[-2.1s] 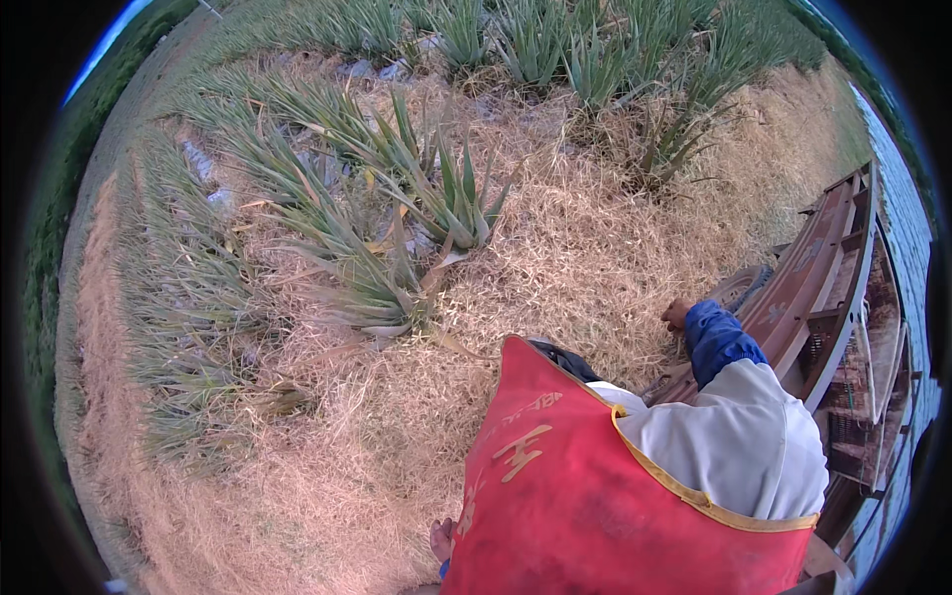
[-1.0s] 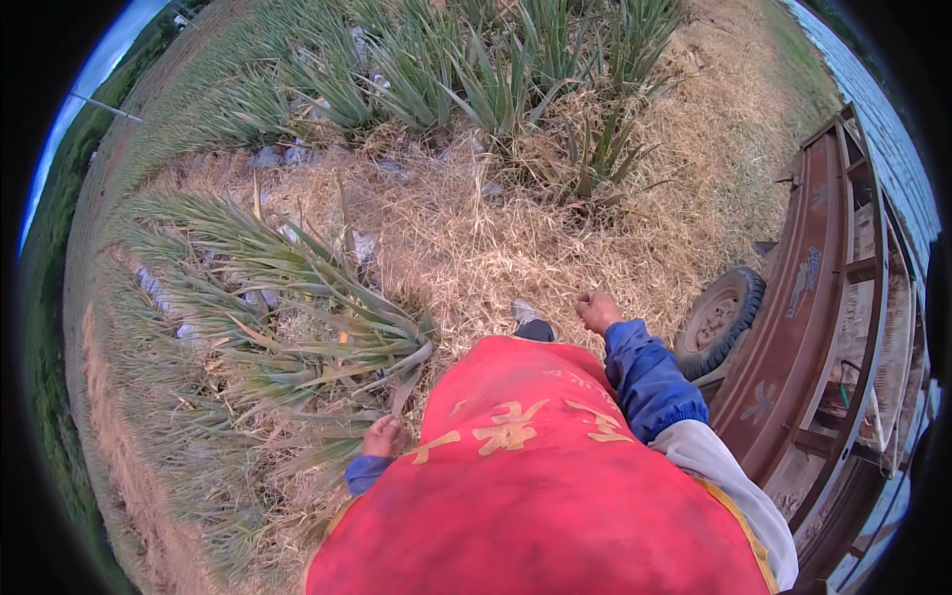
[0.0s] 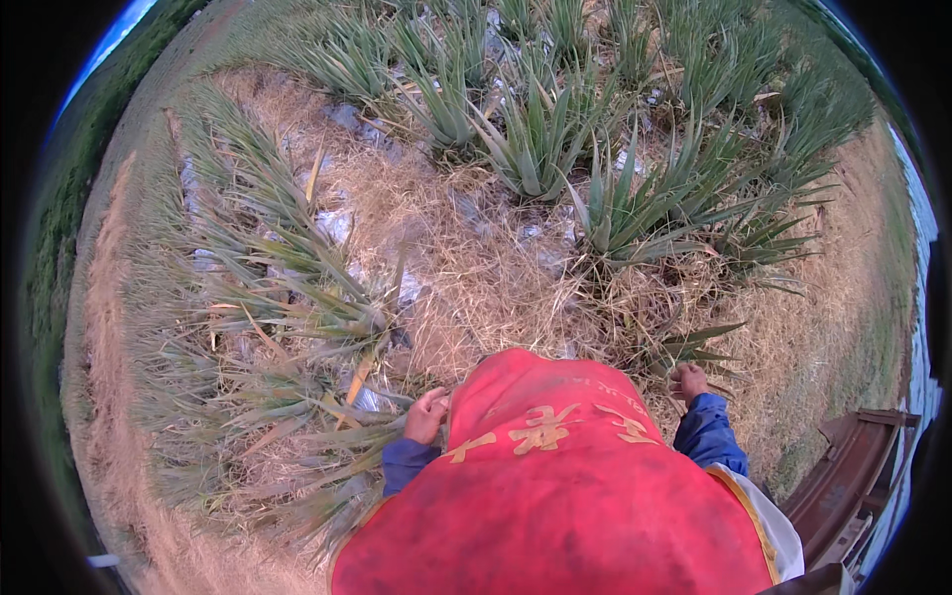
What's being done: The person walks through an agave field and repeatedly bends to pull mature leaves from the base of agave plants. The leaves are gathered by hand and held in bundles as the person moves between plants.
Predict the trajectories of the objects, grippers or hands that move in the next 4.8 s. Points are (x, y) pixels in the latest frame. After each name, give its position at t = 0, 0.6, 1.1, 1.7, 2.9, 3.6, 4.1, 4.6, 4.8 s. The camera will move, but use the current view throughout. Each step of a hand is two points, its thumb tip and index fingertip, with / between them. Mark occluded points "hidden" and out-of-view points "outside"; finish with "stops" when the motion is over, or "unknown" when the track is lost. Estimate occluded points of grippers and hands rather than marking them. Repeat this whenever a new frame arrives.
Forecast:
left hand: (445, 401)/(443, 390) (419, 339)/(420, 332) (342, 264)/(343, 264) (329, 215)/(331, 219) (422, 126)/(433, 127) (491, 99)/(494, 101) (479, 90)/(479, 94) stops
right hand: (680, 366)/(676, 367) (617, 273)/(618, 279) (506, 168)/(512, 176) (460, 145)/(465, 148) (496, 130)/(500, 129) (561, 147)/(558, 150) (561, 141)/(555, 142) (538, 138)/(543, 144) (537, 139)/(542, 144)

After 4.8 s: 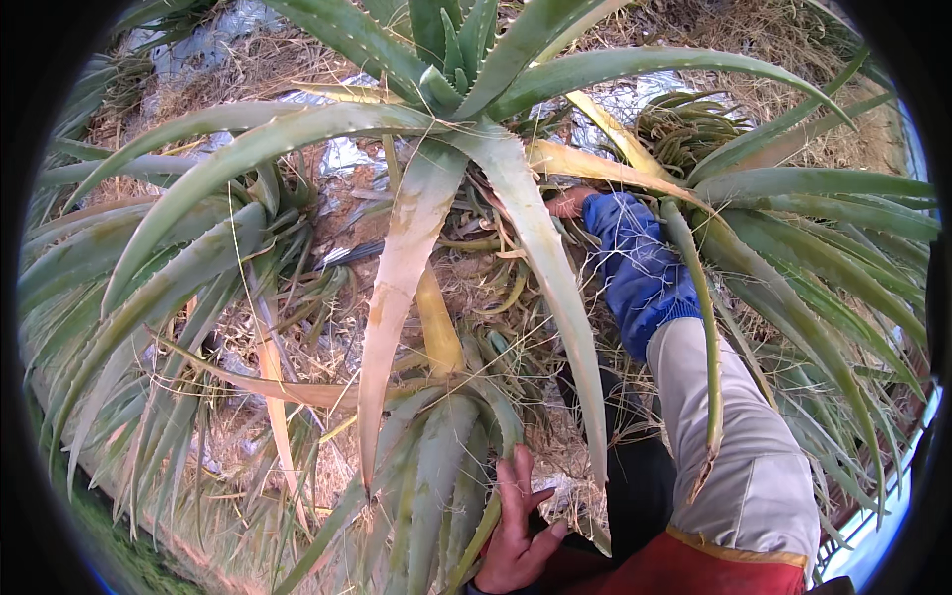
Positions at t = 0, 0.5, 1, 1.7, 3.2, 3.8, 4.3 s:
bunch of green aloe shoots: hidden hidden hidden hidden (638, 440) outside outside
left hand: (563, 523)/(500, 464) (571, 537)/(518, 471) (550, 553)/(499, 489) (555, 550)/(502, 484) (563, 552)/(512, 461) outside outside
right hand: (532, 199)/(532, 184) (540, 227)/(546, 215) (538, 228)/(551, 218) (563, 214)/(569, 211) (608, 475)/(645, 407) outside outside

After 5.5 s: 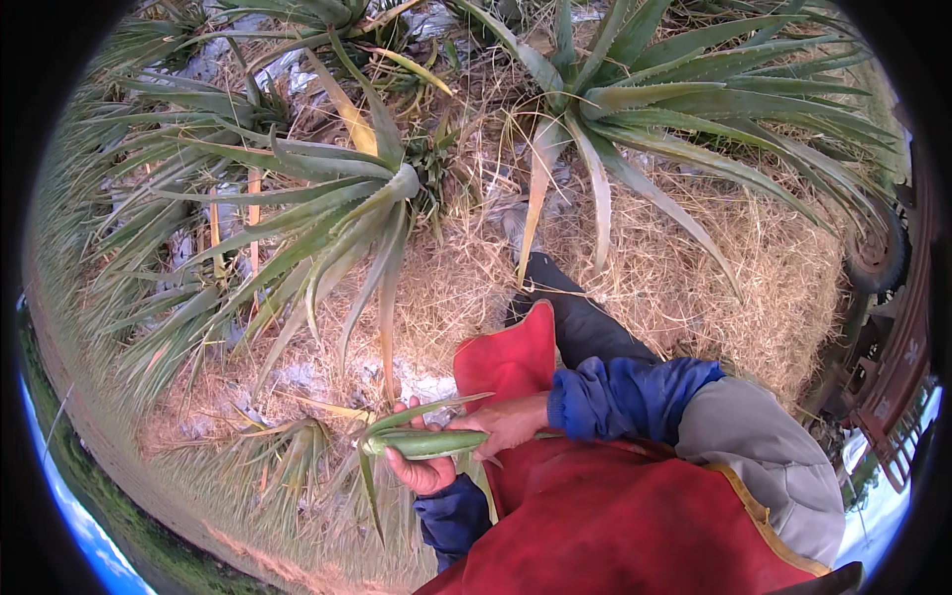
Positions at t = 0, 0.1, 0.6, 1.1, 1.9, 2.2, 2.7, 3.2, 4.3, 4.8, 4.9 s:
bunch of green aloe shoots: (421, 442) (428, 444) (431, 429) (509, 337) (511, 313) (510, 312) (505, 313) (496, 315) (492, 323) (486, 365) (478, 374)
speckled green aloe shoot: hidden hidden hidden hidden hidden hidden hidden hidden hidden (468, 258) (457, 285)
left hand: (383, 453)/(383, 416) (387, 453)/(387, 420) (387, 447)/(390, 420) (486, 342)/(487, 322) (491, 315)/(496, 295) (491, 314)/(496, 294) (487, 316)/(492, 296) (482, 315)/(487, 298) (477, 321)/(483, 305) (466, 367)/(468, 346) (458, 378)/(459, 354)
right hand: (477, 461)/(448, 437) (479, 447)/(466, 431) (492, 227)/(494, 226) (430, 150)/(427, 157) (448, 177)/(431, 171) (429, 161)/(413, 160) (429, 177)/(418, 164) (435, 172)/(424, 158) (471, 176)/(467, 161) (471, 274)/(459, 246) (456, 301)/(446, 268)

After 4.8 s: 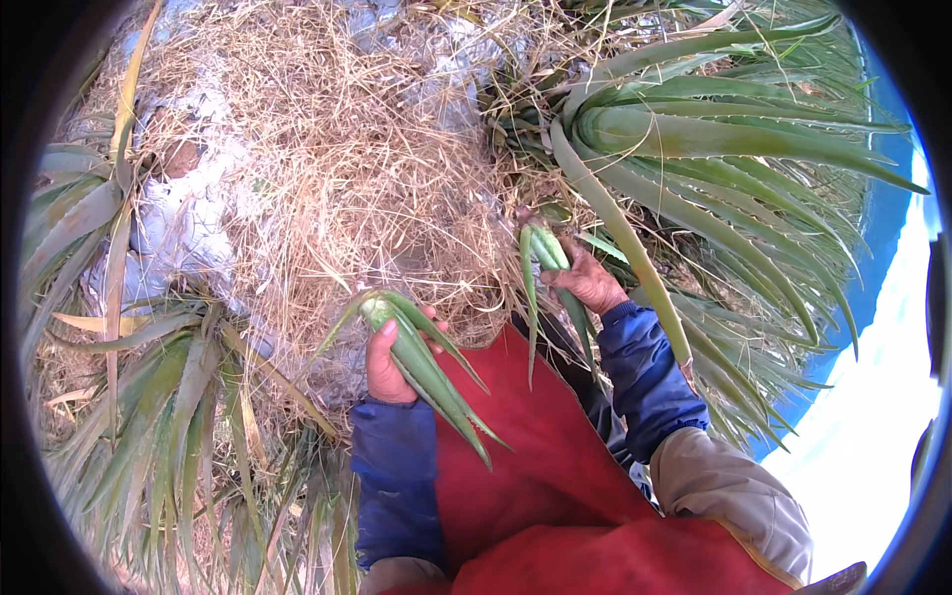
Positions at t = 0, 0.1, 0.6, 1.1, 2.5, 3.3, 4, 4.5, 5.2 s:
bunch of green aloe shoots: (416, 354) (403, 355) (342, 295) (379, 303) (485, 331) (721, 284) (750, 169) (746, 148) (747, 153)
speckled green aloe shoot: (550, 265) (539, 271) (392, 279) (437, 227) hidden hidden hidden hidden hidden
left hand: (389, 323)/(413, 303) (369, 322)/(402, 298) (330, 298)/(355, 238) (404, 308)/(379, 269) (447, 313)/(449, 283) (714, 326)/(721, 257) (767, 181)/(744, 132) (760, 130)/(729, 105) (753, 84)/(726, 101)
right hand: (545, 280)/(542, 240) (539, 284)/(534, 237) (433, 316)/(415, 233) (452, 252)/(437, 179) (535, 392)/(525, 349) (597, 304)/(590, 287) (648, 212)/(630, 211) (578, 176)/(571, 172) (545, 150)/(535, 152)

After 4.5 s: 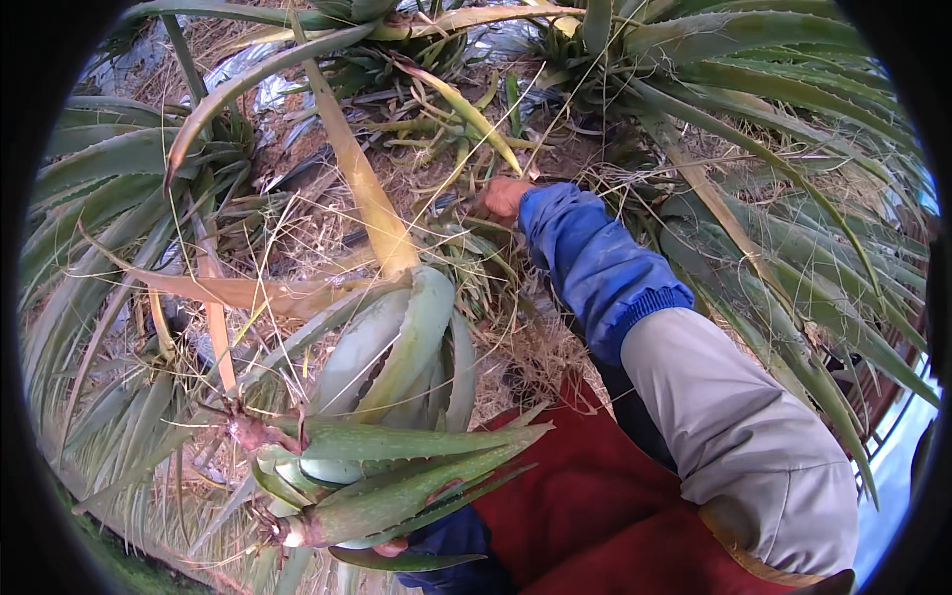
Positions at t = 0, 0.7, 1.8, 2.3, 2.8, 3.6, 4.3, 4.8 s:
bunch of green aloe shoots: (379, 483) (389, 513) (383, 506) (358, 480) (494, 378) (666, 438) outside (388, 573)
slender green aloe shoot: hidden hidden hidden (491, 305) (572, 210) hidden hidden hidden
left hand: (344, 493)/(322, 423) (289, 481)/(316, 415) (325, 471)/(341, 403) (368, 497)/(357, 414) (506, 537)/(487, 389) outside outside outside
right hand: (488, 212)/(482, 208) (449, 235)/(453, 233) (457, 250)/(455, 235) (479, 319)/(471, 289) (562, 222)/(579, 161) (606, 338)/(593, 317) (465, 527)/(447, 509) (354, 532)/(350, 512)

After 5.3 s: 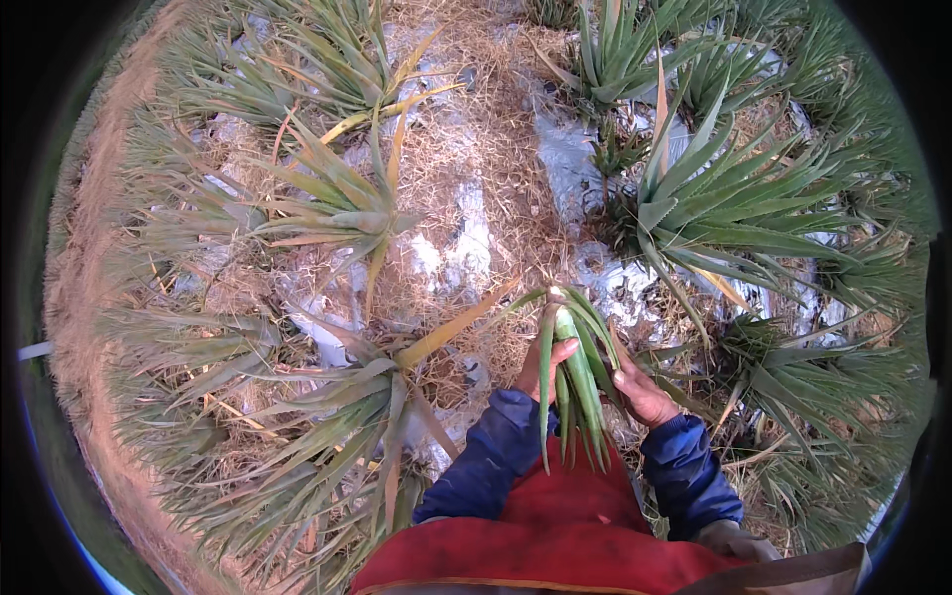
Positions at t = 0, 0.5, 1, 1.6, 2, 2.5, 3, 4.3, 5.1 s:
bunch of green aloe shoots: (573, 357) (546, 250) (549, 187) (428, 162) (442, 160) stops
small aloe shoot with yellowed leaves: hidden hidden hidden hidden (611, 172) (611, 172) (610, 171) (591, 196) (560, 181)
left hand: (573, 343)/(567, 308) (531, 219)/(534, 220) (515, 244)/(520, 259) (538, 284)/(538, 292) (531, 307)/(531, 310) (521, 305)/(521, 309) (565, 146)/(563, 152) (595, 222)/(601, 225) (544, 170)/(552, 180)
right hand: (620, 369)/(599, 344) (532, 270)/(547, 239) (540, 189)/(543, 175) (452, 160)/(433, 145) (545, 219)/(547, 220) (629, 195)/(627, 196) (627, 178)/(627, 175) (589, 185)/(603, 186) (572, 173)/(569, 178)

